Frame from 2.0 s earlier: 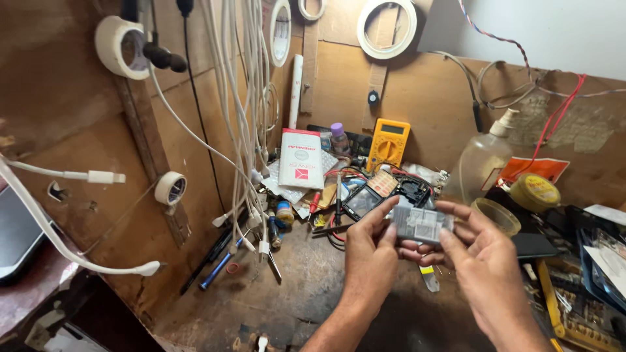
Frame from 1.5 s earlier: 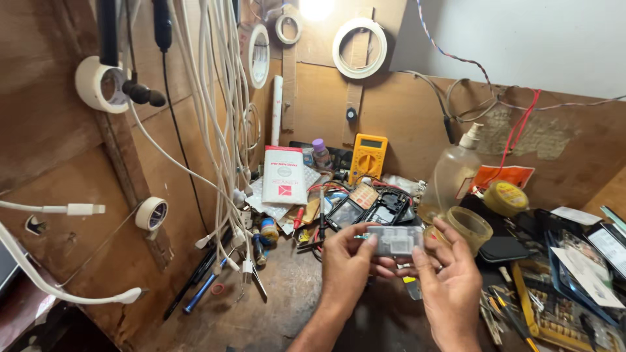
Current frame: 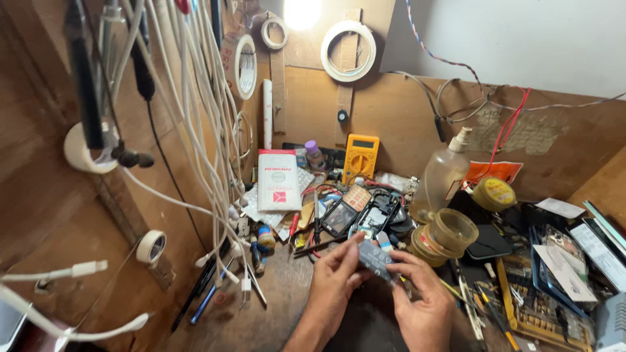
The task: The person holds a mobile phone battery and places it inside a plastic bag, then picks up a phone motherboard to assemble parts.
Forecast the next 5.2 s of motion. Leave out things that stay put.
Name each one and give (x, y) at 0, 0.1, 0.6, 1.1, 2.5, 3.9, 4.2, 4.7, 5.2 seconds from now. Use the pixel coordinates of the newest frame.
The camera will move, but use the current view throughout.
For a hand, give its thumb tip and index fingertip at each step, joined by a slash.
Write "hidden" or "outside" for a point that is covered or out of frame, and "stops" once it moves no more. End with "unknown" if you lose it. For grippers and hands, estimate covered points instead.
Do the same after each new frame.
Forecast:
black phone battery: (377, 260) (380, 262) (381, 261) (387, 264) (384, 303) (374, 280) (375, 266) (392, 289) (407, 276)
small clear plastic bag: (377, 260) (380, 262) (381, 261) (388, 266) (383, 301) (389, 277) (403, 269) (385, 316) (395, 297)
left hand: (353, 247)/(365, 235) (356, 252)/(363, 233) (363, 259)/(364, 234) (366, 262)/(364, 250) (379, 279)/(373, 255) (365, 257)/(389, 259) (367, 264)/(373, 251) (389, 285)/(383, 252) (362, 257)/(398, 280)
right hand: (397, 282)/(393, 267) (399, 273)/(398, 249) (394, 266)/(398, 246) (405, 268)/(406, 255) (398, 282)/(401, 283) (408, 260)/(400, 260) (443, 268)/(435, 269) (399, 281)/(393, 268) (423, 263)/(422, 260)

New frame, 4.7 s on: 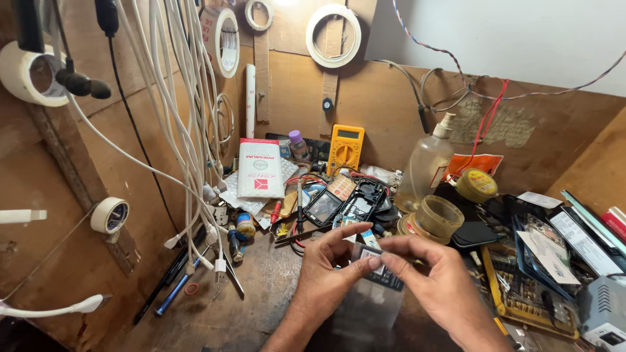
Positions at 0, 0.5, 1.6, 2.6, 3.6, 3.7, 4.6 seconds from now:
black phone battery: (379, 268) (394, 256) (363, 263) (385, 232) (387, 236) (383, 235) (381, 220)
small clear plastic bag: (372, 296) (382, 276) (441, 285) (464, 286) stops
phone motherboard with screen: (345, 233) (345, 233) (345, 233) (344, 239) (337, 208) stops
left hand: (376, 263)/(370, 229) (348, 233)/(385, 258) (354, 249)/(357, 241) (349, 241)/(326, 223) (326, 198)/(341, 199) (318, 200)/(339, 195) (326, 207)/(344, 194)
right hand: (387, 259)/(380, 247) (411, 241)/(410, 239) (474, 267)/(480, 261) (389, 239)/(389, 232) (396, 240)/(397, 223) (396, 240)/(392, 224) (390, 220)/(393, 205)

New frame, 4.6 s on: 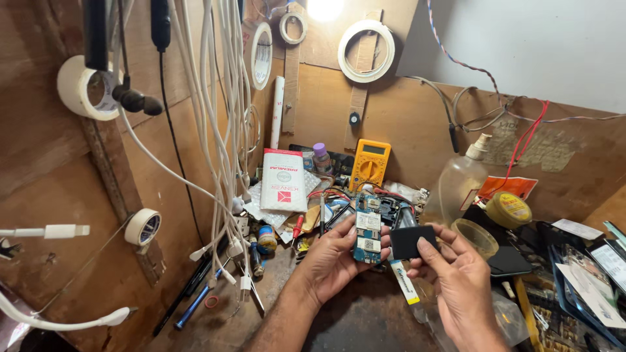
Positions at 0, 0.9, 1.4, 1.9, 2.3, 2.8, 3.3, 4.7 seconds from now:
black phone battery: (413, 242) (403, 285) (417, 245) (394, 236) (391, 237) (384, 235) (383, 235) (384, 229)
phone motherboard with screen: (368, 230) (358, 219) (371, 239) (373, 239) (373, 238) (369, 238) (368, 239) (372, 233)
left hand: (355, 225)/(374, 213) (356, 212)/(351, 202) (358, 236)/(359, 223) (366, 239)/(371, 222) (370, 238)/(376, 223) (351, 221)/(372, 221) (351, 221)/(371, 221) (351, 214)/(378, 213)
right hand: (423, 244)/(426, 227) (413, 271)/(400, 263) (427, 241)/(433, 229) (406, 233)/(412, 221) (403, 234)/(409, 226) (373, 244)/(397, 229) (374, 244)/(398, 226) (377, 228)/(389, 223)

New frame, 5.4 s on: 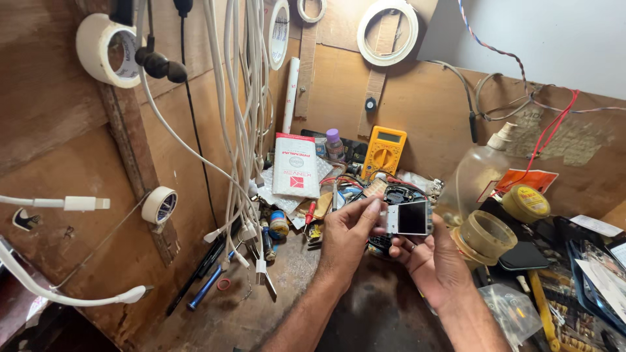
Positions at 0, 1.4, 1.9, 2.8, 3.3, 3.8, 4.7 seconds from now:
phone motherboard with screen: (403, 218) (423, 225) stops
left hand: (374, 204)/(384, 199) (392, 240)/(397, 208) (385, 221)/(394, 214) (395, 242)/(399, 214) stops
right hand: (432, 214)/(410, 212) (452, 219)/(417, 220) (452, 218)/(419, 222) (457, 218)/(415, 226) stops

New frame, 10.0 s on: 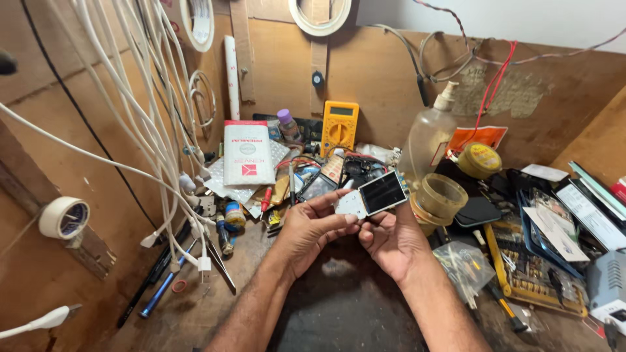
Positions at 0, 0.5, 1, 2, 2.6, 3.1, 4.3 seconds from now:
phone motherboard with screen: (372, 198) (371, 199) (379, 195) (334, 194) (338, 197) stops
left hand: (347, 217)/(350, 191) (347, 217)/(350, 191) (361, 216)/(351, 182) (354, 206)/(346, 175) (357, 210)/(350, 180) stops
right hand: (404, 188)/(368, 202) (402, 189)/(367, 202) (411, 190)/(374, 199) (352, 197)/(353, 187) (350, 201)/(359, 189) (350, 202)/(368, 188) (346, 206)/(361, 197)

